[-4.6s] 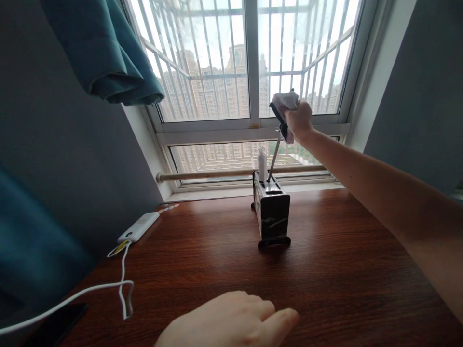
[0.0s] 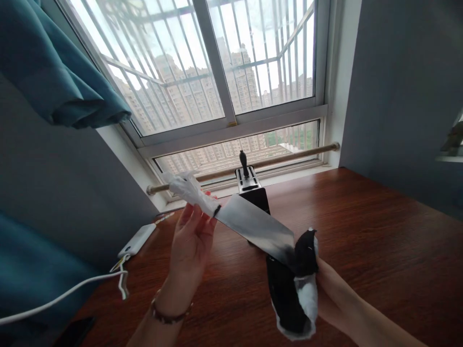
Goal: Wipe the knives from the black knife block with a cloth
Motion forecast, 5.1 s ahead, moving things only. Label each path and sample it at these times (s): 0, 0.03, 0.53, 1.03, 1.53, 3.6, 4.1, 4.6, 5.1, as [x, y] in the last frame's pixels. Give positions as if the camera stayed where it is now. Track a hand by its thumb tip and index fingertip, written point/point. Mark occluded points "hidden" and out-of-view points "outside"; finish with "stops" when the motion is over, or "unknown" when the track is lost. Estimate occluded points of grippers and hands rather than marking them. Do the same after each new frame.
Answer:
cleaver with white-wrapped handle: [239, 218] [239, 220] [281, 239] [285, 260] [286, 261] stops
black and white cloth: [294, 289] [297, 291] [319, 262] [332, 244] [351, 233] hidden [298, 259] [286, 258] [300, 247]
left hand: [200, 203]/[199, 196] [203, 208]/[201, 201] [254, 257]/[257, 241] [281, 280]/[284, 294] [284, 288]/[274, 289] [286, 292]/[273, 291] [285, 293]/[279, 292] [285, 295]/[278, 294] [285, 295]/[272, 294]

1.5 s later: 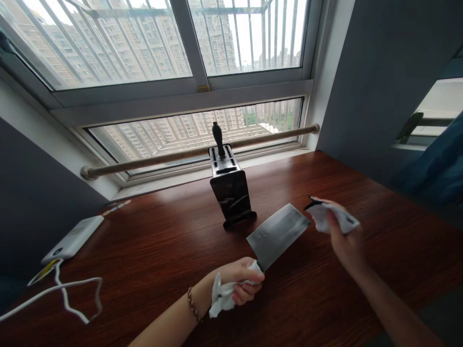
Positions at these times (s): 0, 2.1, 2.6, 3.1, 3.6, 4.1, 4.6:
black and white cloth: [331, 217] hidden [276, 245] [265, 246] [278, 232] [295, 219] [300, 220]
left hand: [263, 279]/[251, 281] [265, 284]/[251, 284] [264, 285]/[257, 284] [263, 287]/[255, 286] [264, 288]/[249, 287] [264, 287]/[252, 287] [266, 295]/[251, 292]

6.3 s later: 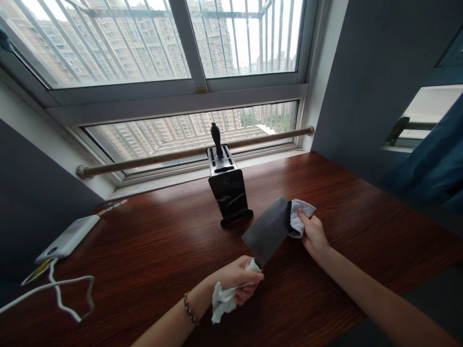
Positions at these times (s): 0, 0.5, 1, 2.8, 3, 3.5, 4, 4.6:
cleaver with white-wrapped handle: [259, 244] [258, 242] [259, 244] [268, 246] [264, 255] [268, 248] [272, 251] [272, 253]
black and white cloth: [300, 217] [329, 216] [281, 247] [250, 247] [271, 220] [284, 272] [289, 272] [295, 273]
left hand: [265, 279]/[254, 278] [261, 275]/[253, 274] [264, 278]/[256, 278] [265, 285]/[251, 291] [267, 293]/[256, 287] [243, 268]/[247, 259] [255, 267]/[248, 261] [259, 275]/[258, 271]
right hand: [296, 209]/[295, 209] [335, 213]/[335, 210] [280, 242]/[280, 239] [260, 255]/[245, 251] [279, 223]/[265, 211] [296, 260]/[293, 254] unknown

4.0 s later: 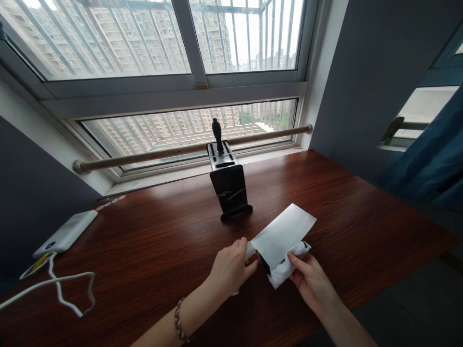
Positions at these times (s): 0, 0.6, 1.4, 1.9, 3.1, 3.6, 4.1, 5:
black and white cloth: [288, 263] [293, 264] [353, 214] [277, 255] [268, 243] [293, 212] [297, 203] [320, 217]
left hand: [255, 259]/[248, 253] [259, 266]/[257, 263] [262, 271]/[255, 266] [261, 264]/[255, 262] [262, 270]/[252, 270] [265, 273]/[258, 266] [262, 272]/[256, 266] [258, 259]/[250, 258]

